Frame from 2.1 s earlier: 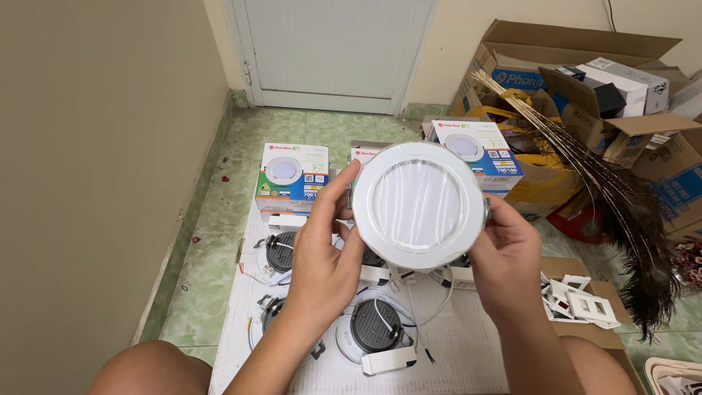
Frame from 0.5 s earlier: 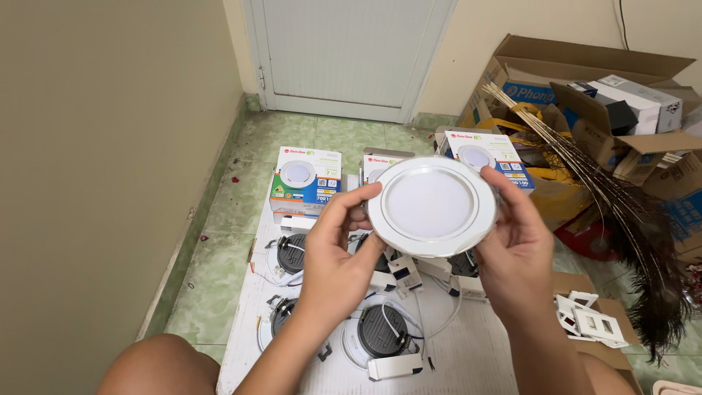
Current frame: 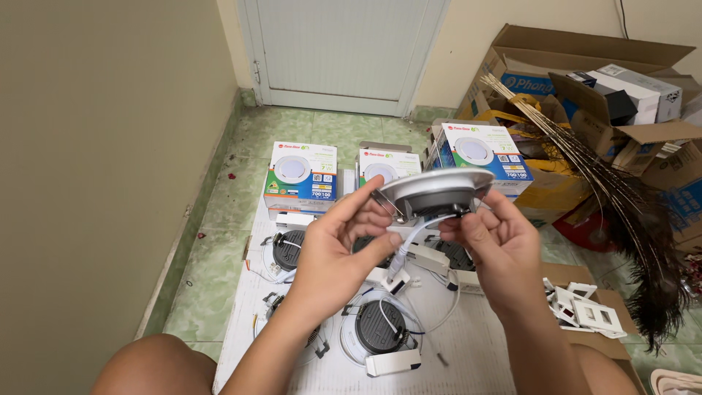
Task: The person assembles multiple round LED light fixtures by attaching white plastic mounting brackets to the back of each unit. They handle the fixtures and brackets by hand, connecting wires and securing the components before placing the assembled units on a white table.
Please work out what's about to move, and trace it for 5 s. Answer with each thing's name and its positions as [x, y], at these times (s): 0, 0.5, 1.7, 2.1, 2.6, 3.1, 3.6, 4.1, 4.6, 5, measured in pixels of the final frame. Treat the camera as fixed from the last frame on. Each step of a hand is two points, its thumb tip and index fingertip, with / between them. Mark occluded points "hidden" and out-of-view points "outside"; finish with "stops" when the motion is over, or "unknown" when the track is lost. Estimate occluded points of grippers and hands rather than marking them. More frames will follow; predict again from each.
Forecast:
round white LED downlight: [434, 192] [406, 214] [415, 205] [415, 208] [419, 218] [418, 219] [423, 215] [420, 206] [415, 206] [426, 215]
small white LED driver box with cable: [394, 279] [382, 304] [387, 304] [390, 312] [386, 299] [382, 274] [381, 285] [378, 287] [385, 289] [422, 306]
left hand: [397, 238]/[378, 181] [370, 218]/[367, 209] [367, 214]/[364, 197] [374, 220]/[363, 195] [370, 219]/[370, 197] [370, 207]/[374, 219] [372, 212]/[375, 208] [381, 224]/[375, 204] [392, 227]/[383, 214] [430, 254]/[418, 235]
right hand: [469, 217]/[469, 189] [447, 216]/[439, 234] [450, 237]/[463, 197] [465, 224]/[465, 195] [474, 216]/[452, 204] [477, 216]/[437, 230] [476, 220]/[449, 217] [458, 229]/[454, 208] [445, 232]/[436, 232] [413, 254]/[396, 256]

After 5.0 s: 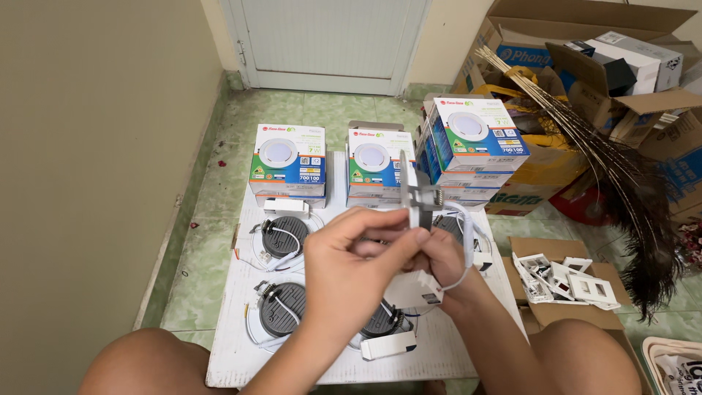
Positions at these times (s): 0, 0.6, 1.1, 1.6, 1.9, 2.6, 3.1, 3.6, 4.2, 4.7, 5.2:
round white LED downlight: [417, 195] [415, 194] [408, 186] [417, 197] [389, 209] [454, 186] [468, 173] [391, 220] [378, 232] [370, 243] [370, 243]
small white LED driver box with cable: [415, 290] [416, 287] [387, 287] [373, 290] [381, 297] [389, 282] [442, 291] [420, 284] [416, 283] [418, 281] [415, 270]
left hand: [420, 236]/[407, 217] [409, 231]/[396, 218] [369, 207]/[358, 194] [381, 208]/[383, 208] [387, 230]/[392, 226] [382, 212]/[407, 223] [467, 323]/[472, 274] [441, 276]/[437, 244] [438, 279]/[430, 250] [435, 272]/[431, 247] [424, 252]/[426, 248]
right hand: [406, 236]/[388, 239] [412, 230]/[414, 240] [447, 208]/[444, 209] [433, 233]/[439, 225] [375, 267]/[394, 242] [489, 216]/[492, 213] [495, 205]/[488, 199] [427, 250]/[417, 235] [418, 266]/[412, 236] [423, 274]/[407, 240] [453, 292]/[440, 278]

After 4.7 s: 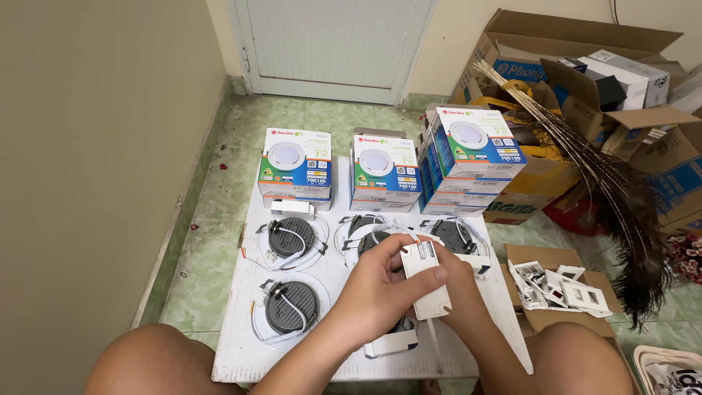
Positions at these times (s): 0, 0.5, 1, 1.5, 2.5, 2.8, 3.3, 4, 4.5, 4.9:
small white LED driver box with cable: [426, 280] [423, 270] [423, 285] [428, 281] [410, 281] [407, 284] [412, 287] [421, 291] [426, 285] [430, 282]
left hand: [442, 271]/[437, 249] [432, 252]/[433, 249] [434, 271]/[429, 254] [435, 279]/[422, 265] [404, 265]/[431, 252] [398, 264]/[432, 253] [409, 272]/[430, 263] [429, 277]/[413, 271] [428, 272]/[427, 265] [417, 275]/[423, 261]
right hand: [426, 276]/[411, 243] [457, 292]/[444, 279] [436, 319]/[439, 285] [425, 318]/[442, 293] [458, 336]/[461, 314] [453, 338]/[454, 315] [434, 341]/[434, 306] [416, 334]/[433, 289] [440, 311]/[446, 287] [448, 303]/[444, 283]

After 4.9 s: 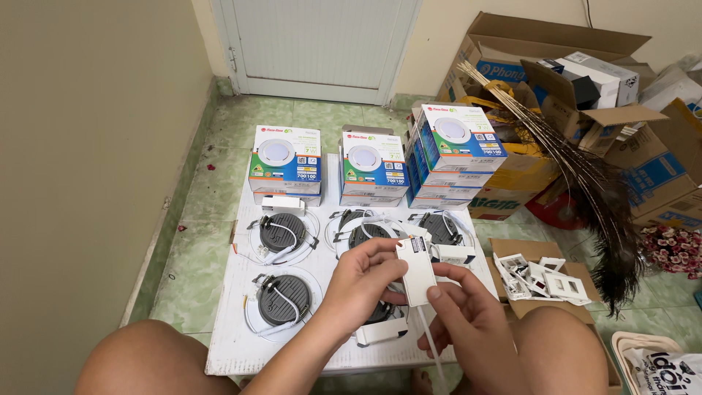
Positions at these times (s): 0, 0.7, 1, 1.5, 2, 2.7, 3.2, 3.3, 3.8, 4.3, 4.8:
small white LED driver box with cable: [417, 271] [418, 271] [419, 271] [420, 270] [425, 270] [433, 267] [416, 271] [415, 271] [409, 256] [430, 254] [397, 236]
left hand: [404, 264]/[410, 251] [408, 260]/[406, 251] [406, 260]/[408, 248] [403, 258]/[404, 243] [404, 257]/[407, 244] [414, 265]/[412, 260] [420, 261]/[406, 249] [416, 258]/[402, 246] [392, 236]/[398, 246] [406, 256]/[399, 250] [403, 260]/[389, 228]
right hand: [434, 290]/[430, 272] [420, 297]/[426, 272] [429, 293]/[421, 272] [435, 289]/[417, 278] [445, 284]/[412, 274] [456, 280]/[417, 286] [429, 292]/[423, 274] [430, 291]/[425, 274] [446, 289]/[431, 273] [431, 277]/[446, 257] [386, 286]/[412, 249]

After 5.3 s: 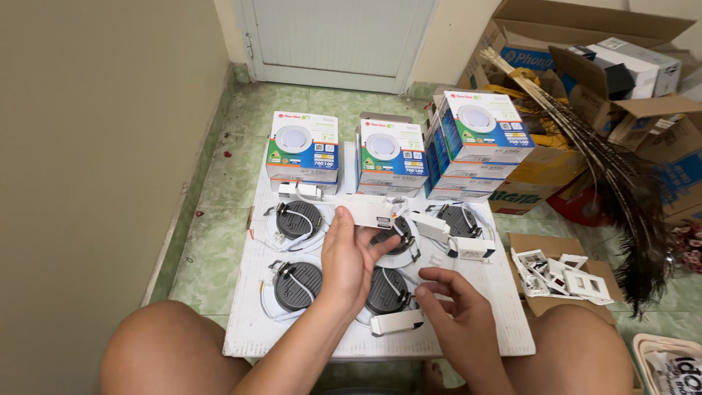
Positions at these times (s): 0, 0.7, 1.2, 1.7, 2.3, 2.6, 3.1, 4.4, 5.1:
round white LED downlight: [391, 236] [391, 236] [391, 236] [386, 227] [402, 225] [429, 224] [419, 231] [414, 248] [436, 267]
small white LED driver box with cable: [367, 212] [379, 232] [385, 246] [380, 254] [385, 255] [392, 239] [380, 234] [380, 245] [406, 264]
left hand: [342, 208]/[365, 205] [348, 227]/[377, 214] [390, 236]/[379, 237] [379, 252]/[368, 240] [381, 253]/[368, 229] [390, 238]/[370, 213] [389, 232]/[376, 195] [407, 253]/[392, 224] [427, 279]/[416, 240]
right hand: [420, 291]/[421, 276] [428, 287]/[422, 274] [427, 226]/[422, 222] [403, 236]/[408, 223] [424, 244]/[421, 224] [439, 258]/[445, 210] [425, 263]/[435, 224] [465, 237]/[477, 196] [470, 220]/[459, 209]

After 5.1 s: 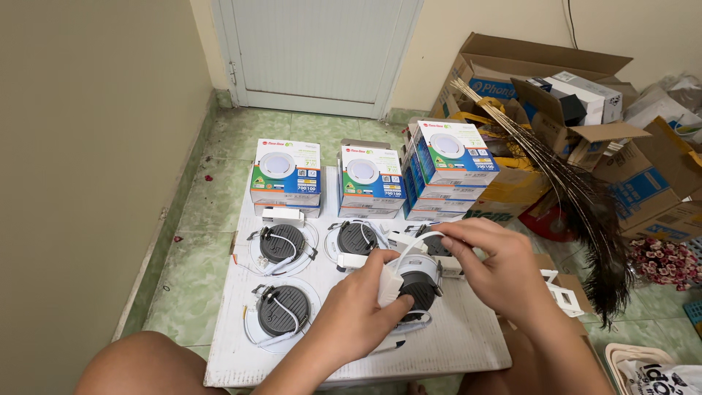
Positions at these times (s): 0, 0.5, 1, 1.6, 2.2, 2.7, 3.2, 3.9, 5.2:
round white LED downlight: [416, 287] [413, 286] [404, 279] [402, 275] [402, 275] [399, 274] [401, 271] [423, 270] [474, 256]
small white LED driver box with cable: [388, 285] [385, 283] [372, 274] [365, 270] [363, 269] [360, 268] [363, 268] [385, 269] [453, 234]
left hand: [408, 299]/[397, 262] [408, 296]/[397, 260] [397, 280]/[389, 226] [393, 269]/[389, 232] [393, 269]/[387, 232] [390, 266]/[381, 231] [388, 263]/[382, 232] [380, 230]/[387, 220] [367, 183]/[342, 146]
right hand: [445, 242]/[435, 232] [426, 241]/[417, 228] [446, 258]/[414, 237] [445, 294]/[438, 270] [433, 303]/[433, 260] [434, 293]/[426, 254] [416, 297]/[420, 250] [435, 296]/[437, 256] [486, 279]/[484, 248]

